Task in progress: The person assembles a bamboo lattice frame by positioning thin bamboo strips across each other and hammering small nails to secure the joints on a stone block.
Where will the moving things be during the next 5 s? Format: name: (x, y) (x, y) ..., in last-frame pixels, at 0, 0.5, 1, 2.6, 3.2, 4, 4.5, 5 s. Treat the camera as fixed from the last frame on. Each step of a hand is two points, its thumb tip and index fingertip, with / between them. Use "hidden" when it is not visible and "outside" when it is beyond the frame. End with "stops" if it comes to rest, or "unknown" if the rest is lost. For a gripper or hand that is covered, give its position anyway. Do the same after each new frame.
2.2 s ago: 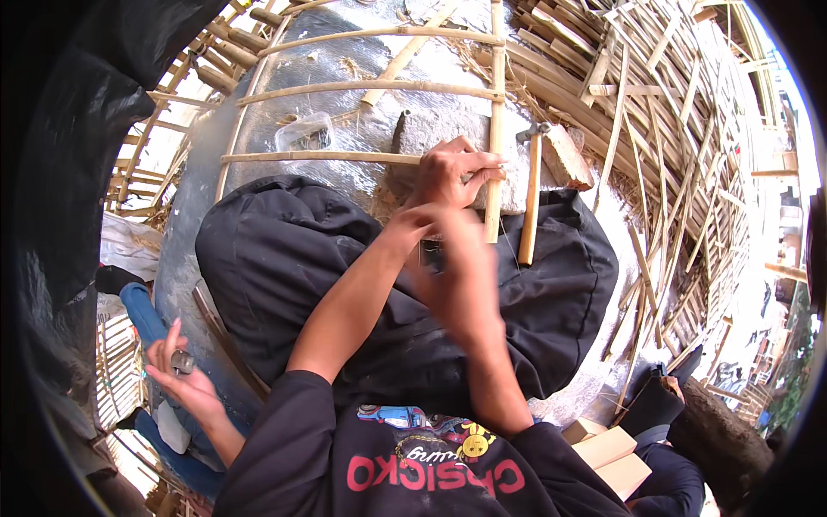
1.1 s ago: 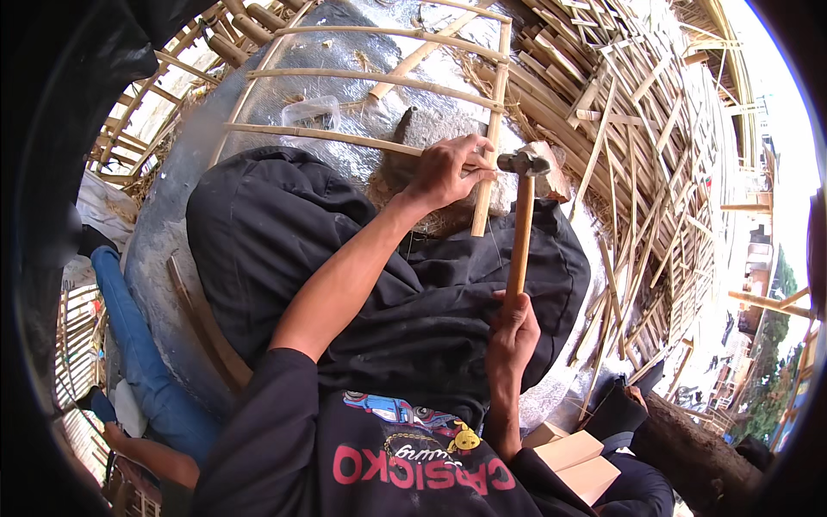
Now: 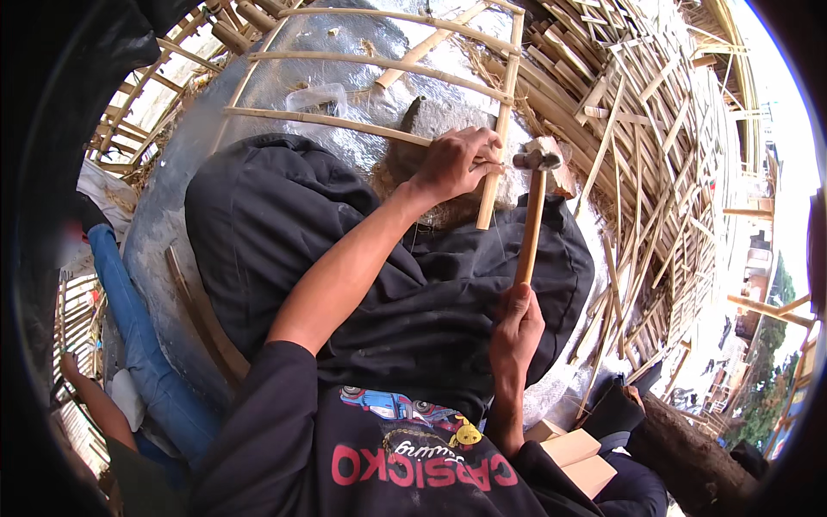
hammer with wooden handle: (534, 217) (547, 219) (539, 213) (545, 192) (535, 193) (563, 199) (559, 202) (583, 209)
left hand: (500, 167)/(495, 151) (500, 167)/(494, 148) (501, 167)/(494, 145) (506, 157)/(496, 141) (500, 162)/(490, 148) (506, 163)/(496, 149) (509, 162)/(499, 137) (510, 161)/(501, 134)
right hand: (524, 286)/(505, 303) (531, 288)/(513, 304) (515, 263)/(504, 287) (500, 202)/(506, 218) (491, 204)/(499, 220) (530, 241)/(518, 256) (548, 266)/(530, 284) (550, 270)/(532, 287)

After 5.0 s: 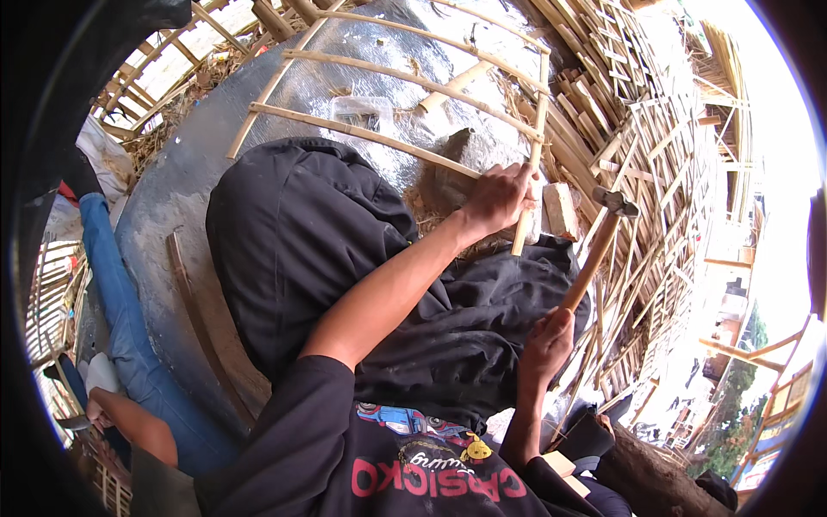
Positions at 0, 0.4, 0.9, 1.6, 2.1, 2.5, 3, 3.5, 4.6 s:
hammer with wooden handle: (593, 258) (585, 256) (552, 250) (558, 254) (570, 254) (558, 249) (575, 259) (590, 248) (565, 249)
left hand: (533, 205)/(530, 179) (533, 204)/(531, 180) (534, 202)/(530, 178) (533, 202)/(532, 180) (535, 205)/(534, 192) (535, 204)/(533, 196) (533, 202)/(529, 197) stops

